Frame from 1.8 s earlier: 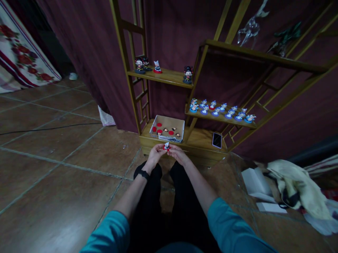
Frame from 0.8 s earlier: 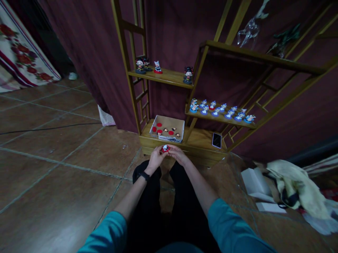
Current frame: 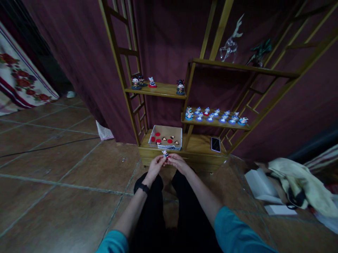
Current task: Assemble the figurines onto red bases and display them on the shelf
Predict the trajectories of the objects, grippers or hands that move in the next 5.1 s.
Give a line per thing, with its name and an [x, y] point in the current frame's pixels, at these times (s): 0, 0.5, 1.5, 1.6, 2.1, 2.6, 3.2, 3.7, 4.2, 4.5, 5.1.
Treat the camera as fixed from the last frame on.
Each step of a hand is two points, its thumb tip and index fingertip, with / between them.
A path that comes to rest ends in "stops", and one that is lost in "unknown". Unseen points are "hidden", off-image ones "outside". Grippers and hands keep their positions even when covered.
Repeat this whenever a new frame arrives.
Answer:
white-haired figurine on red base: [165, 155] [166, 155] [163, 146] [164, 145] [164, 148] [163, 151] [161, 153] [162, 156] [163, 135] [163, 100] [159, 82]
left hand: [166, 159]/[167, 156] [166, 159]/[166, 155] [162, 148]/[161, 146] [162, 148]/[161, 147] [163, 150]/[161, 149] [164, 154]/[161, 151] [161, 154]/[160, 153] [161, 156]/[160, 155] [158, 154]/[157, 154] [158, 155]/[157, 155] [159, 156]/[159, 156]
right hand: [169, 159]/[168, 157] [170, 158]/[169, 155] [167, 146]/[166, 145] [167, 147]/[166, 146] [167, 148]/[166, 147] [166, 153]/[164, 150] [162, 154]/[161, 152] [161, 158]/[162, 156] [162, 138]/[163, 135] [161, 103]/[162, 100] [156, 84]/[158, 82]

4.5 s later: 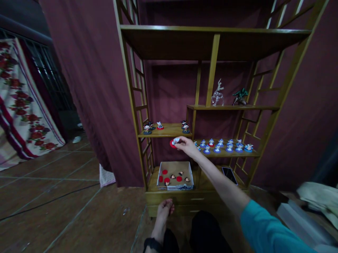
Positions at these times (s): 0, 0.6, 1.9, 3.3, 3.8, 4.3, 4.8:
white-haired figurine on red base: [175, 142] [167, 125] stops
round red base: [179, 179] [179, 179] [179, 179] [179, 179] [179, 179] [179, 179] [171, 173]
left hand: [173, 201]/[172, 201] [175, 202]/[174, 202] [176, 202]/[175, 203] [168, 188]/[167, 185] [164, 178]/[163, 175] [161, 175]/[161, 173] [169, 173]/[168, 174]
right hand: [175, 146]/[175, 142] [165, 127]/[166, 125] [168, 130]/[170, 129] [185, 184]/[182, 182] [182, 176]/[180, 175] [178, 179]/[177, 175] [173, 172]/[171, 172]

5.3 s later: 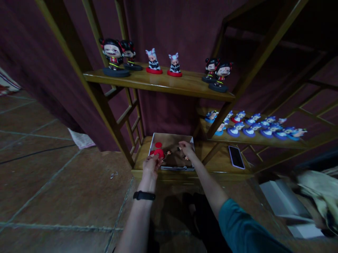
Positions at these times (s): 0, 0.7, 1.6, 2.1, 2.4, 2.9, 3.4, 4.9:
small black-haired figurine: [180, 148] [177, 148] [170, 149] stops
left hand: [160, 156]/[157, 155] [161, 156]/[159, 155] [165, 155]/[164, 154] stops
right hand: [180, 145]/[177, 144] [176, 149]/[175, 146] [167, 151]/[169, 146] [168, 152]/[168, 147] [168, 152]/[168, 147] [168, 152]/[169, 148] [168, 152]/[168, 147] [166, 153]/[166, 148]

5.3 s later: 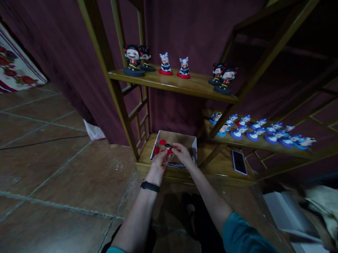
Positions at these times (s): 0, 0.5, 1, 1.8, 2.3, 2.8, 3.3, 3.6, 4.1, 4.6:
round red base: [170, 152] [178, 165] [183, 185] [174, 194] [178, 200] [179, 197] [179, 200] [179, 199] [179, 198] [178, 196]
small black-haired figurine: [168, 147] [178, 159] [182, 176] [176, 187] [177, 192] [179, 189] [176, 192] [177, 191] stops
left hand: [169, 151]/[167, 150] [179, 162]/[176, 161] [181, 181]/[178, 178] [180, 196]/[172, 190] [175, 196]/[174, 193] [175, 196]/[172, 195] [177, 197]/[175, 196] [178, 198]/[172, 195] [176, 195]/[175, 194] [176, 196]/[172, 194]
right hand: [172, 150]/[171, 145] [180, 163]/[177, 158] [186, 186]/[182, 175] [182, 199]/[178, 188] [183, 199]/[180, 191] [183, 197]/[181, 192] [184, 195]/[181, 192] [181, 198]/[179, 192] stops

